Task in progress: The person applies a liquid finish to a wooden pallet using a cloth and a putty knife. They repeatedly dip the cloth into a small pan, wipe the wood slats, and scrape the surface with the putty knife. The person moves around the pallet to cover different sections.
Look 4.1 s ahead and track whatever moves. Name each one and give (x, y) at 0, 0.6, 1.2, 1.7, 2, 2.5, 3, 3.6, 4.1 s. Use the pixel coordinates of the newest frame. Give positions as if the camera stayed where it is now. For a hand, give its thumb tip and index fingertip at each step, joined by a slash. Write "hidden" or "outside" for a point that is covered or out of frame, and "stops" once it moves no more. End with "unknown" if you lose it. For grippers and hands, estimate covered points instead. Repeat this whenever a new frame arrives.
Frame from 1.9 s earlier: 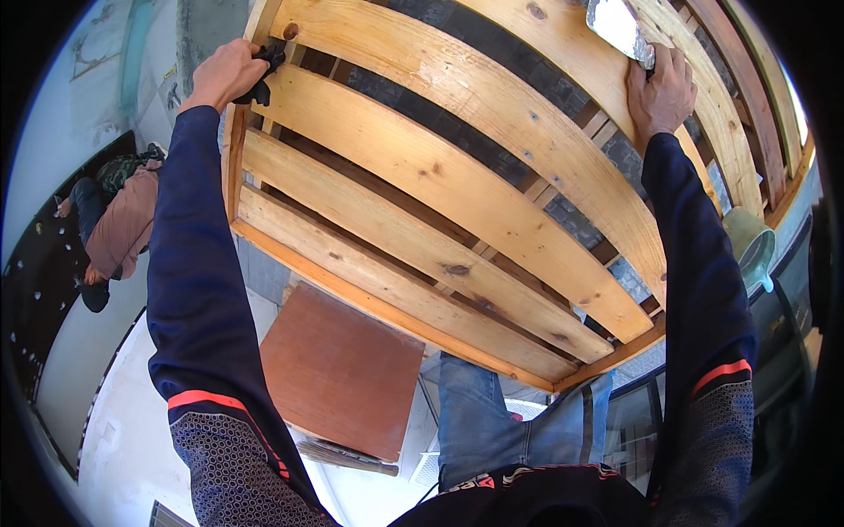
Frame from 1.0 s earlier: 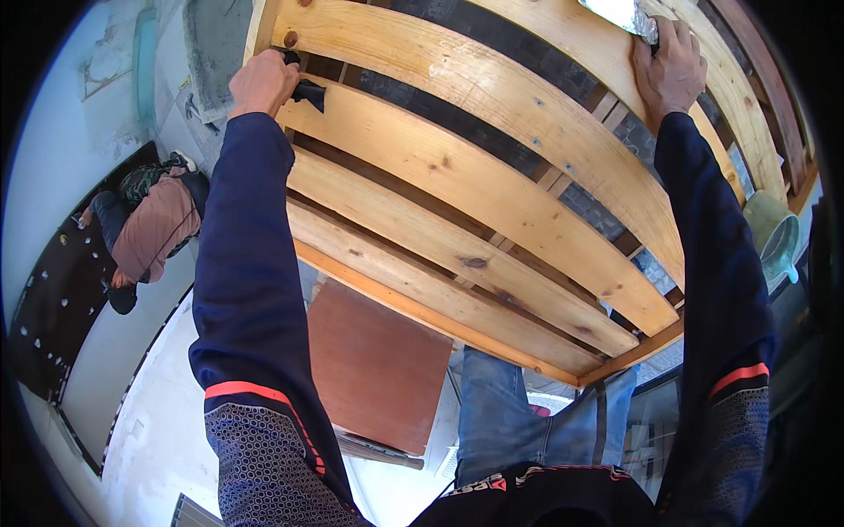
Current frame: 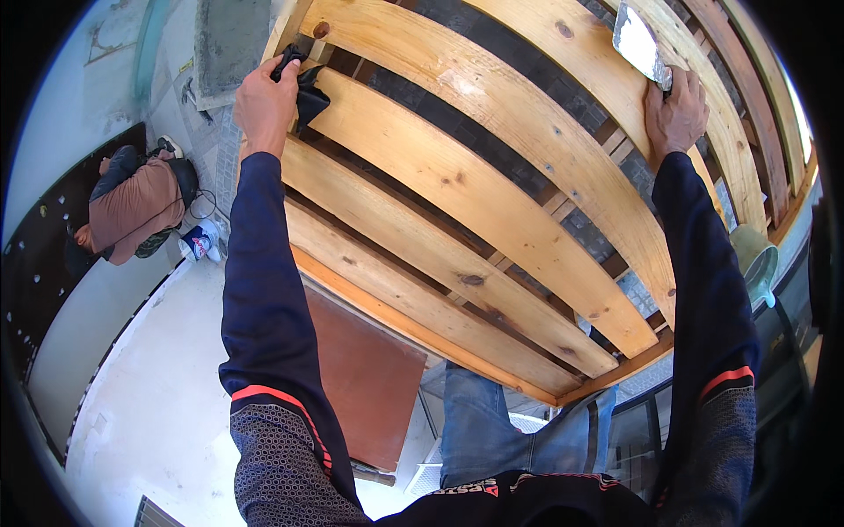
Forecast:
black cloth: (302, 84) (357, 62) (351, 70) (453, 132) (388, 99) (396, 101) (271, 178) (282, 174) (279, 175)
metal putty knife: (642, 50) (665, 50) (658, 50) (660, 46) (657, 44) (653, 49) (662, 44) stops
left hand: (300, 65)/(286, 62) (319, 39)/(315, 38) (331, 46)/(319, 40) (448, 104)/(436, 91) (377, 93)/(372, 84) (386, 98)/(374, 89) (274, 177)/(264, 171) (276, 168)/(265, 167) (284, 178)/(274, 173)
right hand: (653, 76)/(666, 69) (665, 73)/(680, 74) (661, 75)/(674, 69) (661, 72)/(675, 68) (660, 72)/(674, 69) (657, 74)/(671, 68) (664, 68)/(678, 64) stops

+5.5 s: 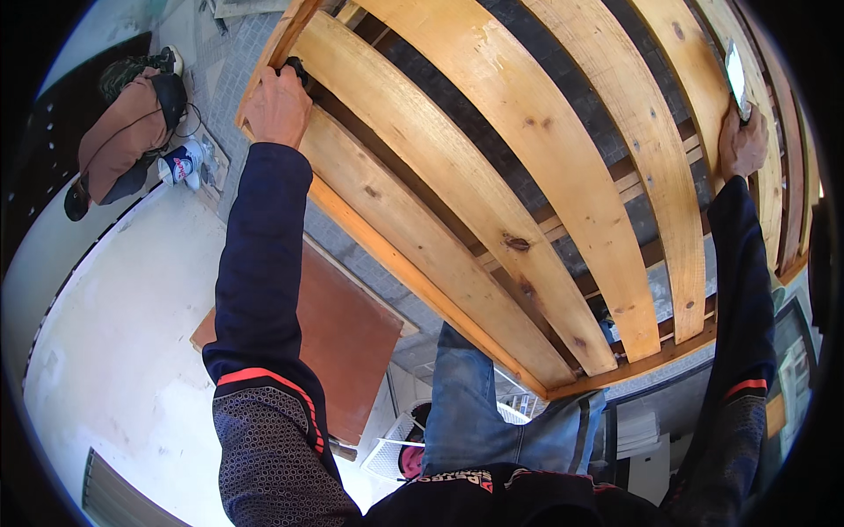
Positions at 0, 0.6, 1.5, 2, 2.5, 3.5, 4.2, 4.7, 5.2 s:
black cloth: (297, 71) (289, 95) (342, 198) (273, 127) (277, 125) (283, 131) (279, 132) (293, 96) (303, 103)
left hand: (297, 81)/(286, 79) (284, 84)/(275, 76) (333, 191)/(319, 194) (277, 130)/(251, 120) (272, 138)/(265, 114) (269, 134)/(266, 117) (271, 136)/(252, 125) (290, 93)/(279, 77) (300, 101)/(292, 93)

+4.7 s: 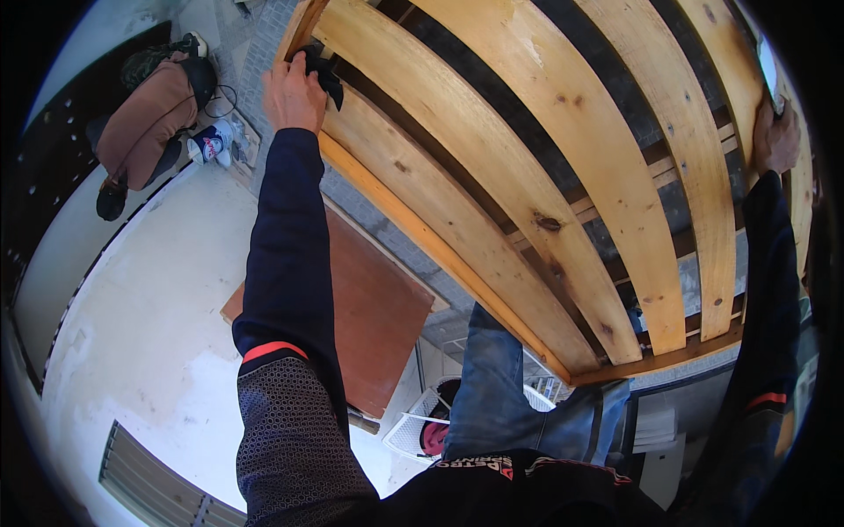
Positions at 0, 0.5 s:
left hand: (317, 71)/(305, 56) (327, 79)/(319, 71)

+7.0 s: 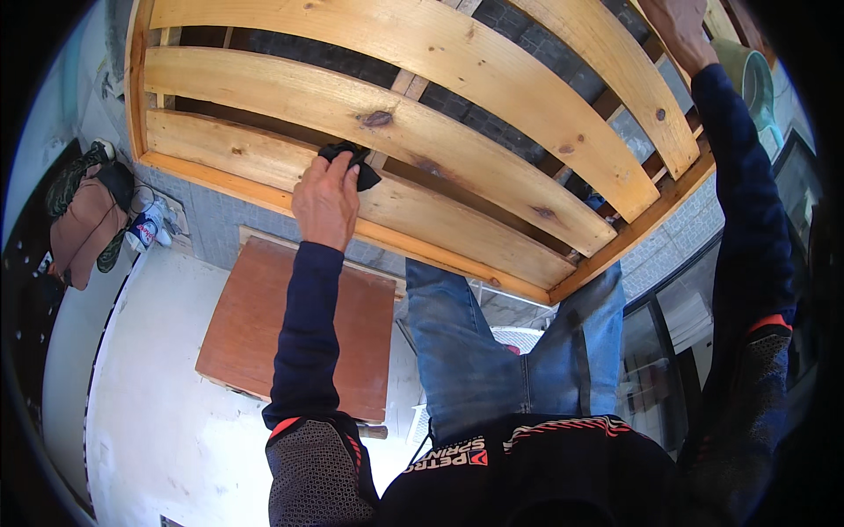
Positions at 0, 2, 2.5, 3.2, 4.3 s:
black cloth: (352, 163) (678, 182) (758, 85) (715, 72) (763, 71)
left hand: (352, 173)/(347, 158) (673, 195)/(667, 189) (768, 105)/(750, 64) (718, 87)/(708, 63) unknown
right hand: outside (725, 122)/(703, 134) (724, 119)/(701, 130) (715, 116)/(694, 132) (720, 122)/(698, 131)

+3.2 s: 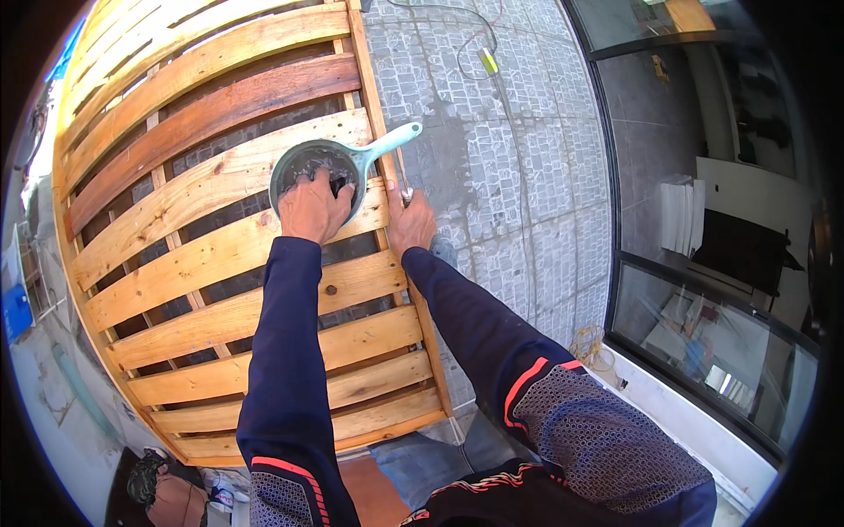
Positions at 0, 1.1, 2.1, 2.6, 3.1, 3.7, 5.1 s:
black cloth: (332, 182) (295, 163) (281, 149) (319, 359) (293, 430) (435, 402) (436, 384)
metal putty knife: (402, 175) (416, 159) (419, 153) (419, 150) (422, 146) hidden hidden
left hand: (342, 192)/(325, 182) (290, 166)/(281, 146) (294, 164)/(283, 146) (294, 359)/(307, 348) (305, 433)/(286, 430) (437, 412)/(432, 406) (433, 390)/(428, 381)
right hand: (391, 184)/(408, 204) (402, 176)/(416, 193) (405, 170)/(422, 186) (403, 168)/(419, 185) (408, 158)/(415, 184) (400, 159)/(410, 173) (398, 163)/(412, 181)

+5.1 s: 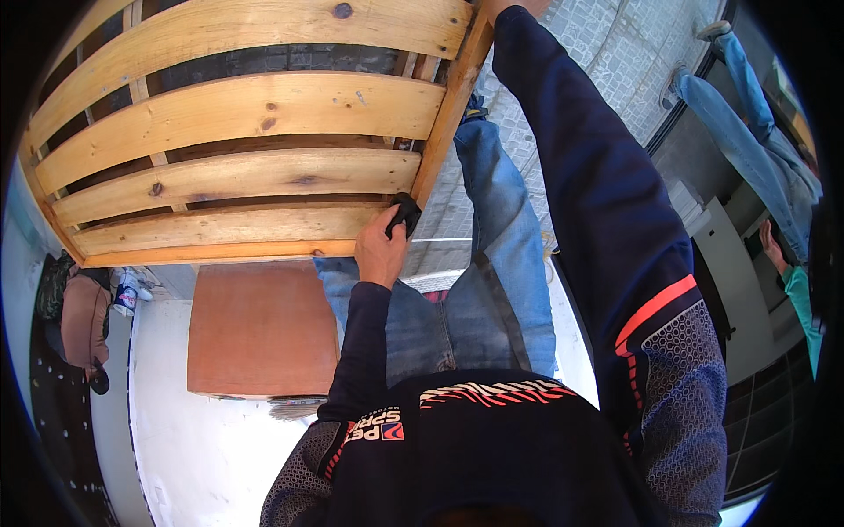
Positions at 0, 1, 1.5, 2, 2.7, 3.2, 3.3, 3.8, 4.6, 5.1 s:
black cloth: (405, 213) (409, 132) (444, 72) (446, 91) (470, 24) (476, 26) (483, 16) (416, 212) (410, 230) (410, 206)
left hand: (398, 219)/(394, 205) (414, 128)/(405, 126) (450, 92)/(442, 82) (448, 101)/(444, 94) (472, 48)/(461, 18) (489, 36)/(470, 13) (489, 37)/(472, 10) (419, 229)/(409, 207) (415, 244)/(404, 226) (410, 217)/(402, 193)

